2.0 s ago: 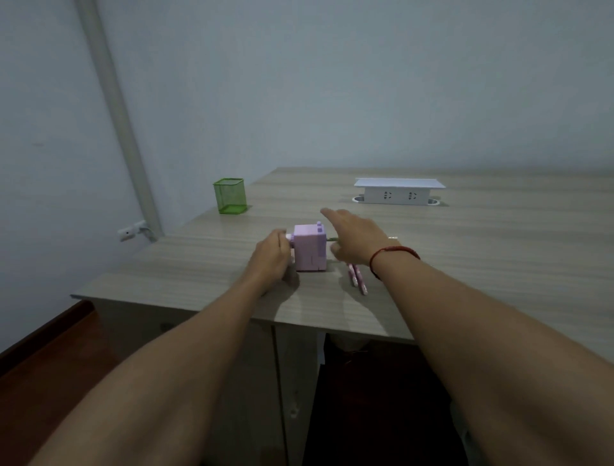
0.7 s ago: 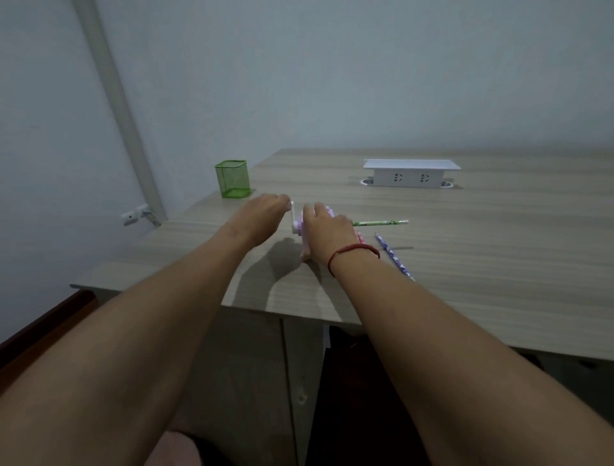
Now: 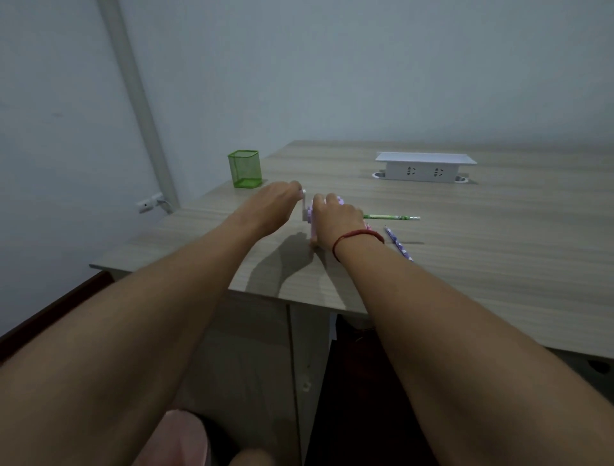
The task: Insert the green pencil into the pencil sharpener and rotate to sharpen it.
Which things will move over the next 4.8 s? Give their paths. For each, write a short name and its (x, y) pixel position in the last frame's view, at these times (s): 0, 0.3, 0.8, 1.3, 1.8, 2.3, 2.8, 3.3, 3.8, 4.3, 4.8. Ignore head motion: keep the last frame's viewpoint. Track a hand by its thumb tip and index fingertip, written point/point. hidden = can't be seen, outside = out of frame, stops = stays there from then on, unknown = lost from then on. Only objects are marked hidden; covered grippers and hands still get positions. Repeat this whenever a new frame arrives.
left hand: (293, 193)/(294, 195) (299, 238)/(300, 233) (299, 213)/(301, 213) (291, 220)/(296, 212) (282, 210)/(288, 208) (284, 217)/(289, 214) (285, 215)/(288, 213) (294, 247)/(295, 244) (283, 188)/(299, 189) (290, 238)/(295, 240) (293, 234)/(292, 234)
right hand: (318, 230)/(322, 199) (313, 233)/(318, 200) (313, 232)/(321, 199) (306, 235)/(315, 200) (307, 234)/(313, 197) (300, 237)/(310, 202) (300, 239)/(313, 201) (300, 241)/(307, 197) (305, 235)/(309, 202) (304, 232)/(314, 197) (303, 237)/(309, 204)

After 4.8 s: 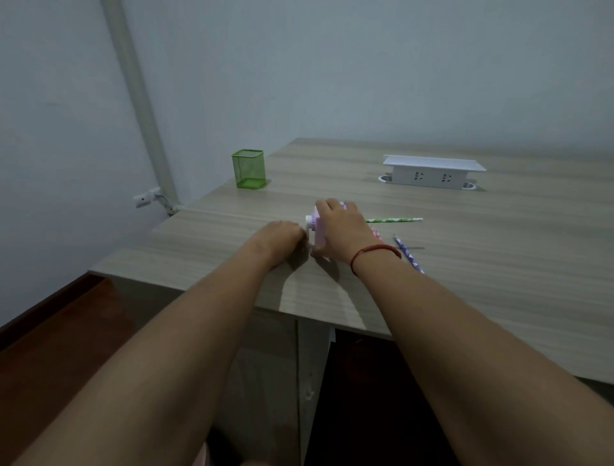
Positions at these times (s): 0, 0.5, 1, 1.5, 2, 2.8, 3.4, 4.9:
left hand: (301, 243)/(300, 243) (295, 203)/(300, 203) (298, 245)/(301, 245) (292, 206)/(301, 208) (291, 225)/(296, 227) (294, 213)/(298, 218) (292, 229)/(300, 231) (289, 196)/(300, 202)
right hand: (311, 246)/(318, 213) (315, 230)/(322, 203) (313, 244)/(323, 205) (313, 239)/(319, 207) (317, 237)/(327, 203) (312, 239)/(320, 205) (316, 230)/(324, 201) (316, 236)/(322, 202)

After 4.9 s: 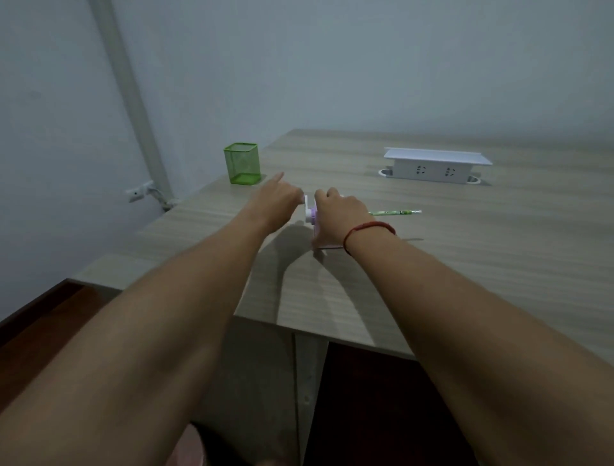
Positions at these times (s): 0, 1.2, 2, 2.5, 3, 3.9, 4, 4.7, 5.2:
lilac crank pencil sharpener: (317, 221) (324, 222) (332, 221) (335, 222) (336, 224) (338, 232) (338, 231) (340, 232) (325, 235)
green patterned pencil: (389, 212) (389, 212) (384, 214) (393, 222) (416, 223) (423, 234) (405, 236) (423, 227) (399, 226)
left hand: (286, 195)/(297, 200) (301, 226)/(298, 226) (327, 193)/(330, 200) (332, 196)/(330, 197) (329, 196)/(328, 204) (330, 204)/(332, 209) (330, 204)/(332, 211) (334, 207)/(336, 212) (300, 228)/(308, 229)
right hand: (314, 237)/(320, 200) (324, 241)/(318, 180) (367, 212)/(357, 210) (377, 211)/(370, 209) (428, 221)/(423, 218) (426, 233)/(423, 239) (410, 232)/(405, 237) (357, 217)/(358, 214) (343, 243)/(318, 196)

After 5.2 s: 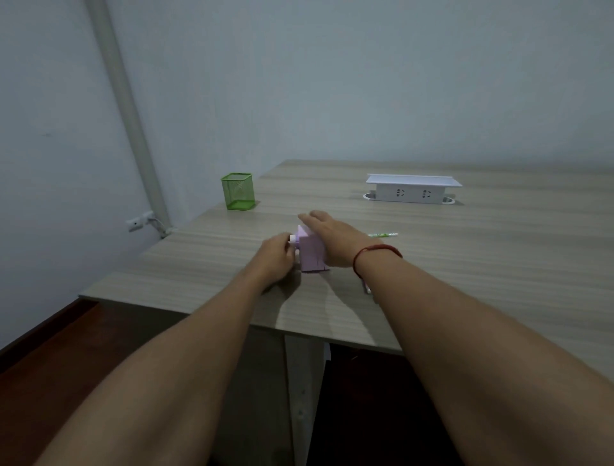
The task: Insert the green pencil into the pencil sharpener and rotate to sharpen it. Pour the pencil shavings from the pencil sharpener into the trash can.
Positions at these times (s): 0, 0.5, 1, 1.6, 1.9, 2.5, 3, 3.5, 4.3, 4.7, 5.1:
lilac crank pencil sharpener: (311, 250) (305, 249) (303, 245) (305, 241) (305, 242) (305, 244) (310, 240) (319, 240) (326, 242) (325, 242) (314, 241)
green patterned pencil: (376, 235) (376, 235) (376, 235) (376, 235) (376, 235) (376, 235) hidden hidden (398, 256) hidden hidden
left hand: (288, 245)/(296, 246) (279, 237)/(284, 237) (275, 224)/(279, 228) (282, 211)/(285, 212) (283, 263)/(287, 260) (277, 244)/(284, 240) (285, 256)/(287, 256) (312, 217)/(313, 226) (312, 219)/(319, 228) (313, 217)/(319, 223) (306, 215)/(313, 219)
right hand: (326, 256)/(303, 216) (305, 266)/(302, 228) (302, 237)/(307, 223) (301, 250)/(305, 223) (298, 250)/(302, 225) (299, 251)/(304, 226) (319, 257)/(313, 201) (342, 229)/(336, 229) (406, 258)/(405, 253) (387, 247)/(392, 254) (320, 267)/(321, 247)

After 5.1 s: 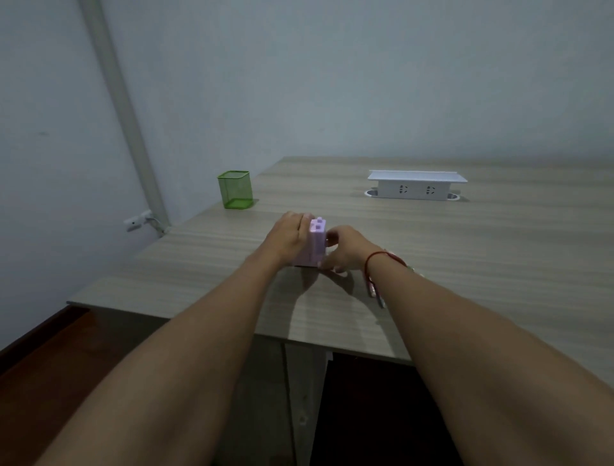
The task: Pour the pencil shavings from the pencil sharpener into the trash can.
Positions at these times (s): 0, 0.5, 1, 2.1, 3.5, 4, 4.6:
pink shavings drawer: (321, 258) (345, 250) (310, 202) (79, 446) outside outside outside
left hand: (304, 215)/(312, 218) (301, 214)/(306, 222) (285, 196)/(279, 181) (61, 456)/(69, 451) outside outside outside
right hand: (320, 269)/(321, 248) (354, 267)/(354, 244) (316, 224)/(324, 194) (83, 455)/(94, 432) outside outside outside

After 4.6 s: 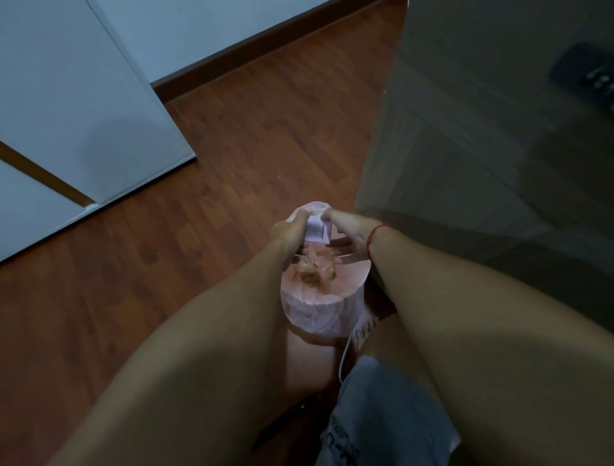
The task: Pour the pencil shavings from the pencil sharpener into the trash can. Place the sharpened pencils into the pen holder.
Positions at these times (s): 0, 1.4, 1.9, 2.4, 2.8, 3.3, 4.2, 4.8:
pink shavings drawer: (318, 229) hidden hidden hidden hidden outside hidden hidden

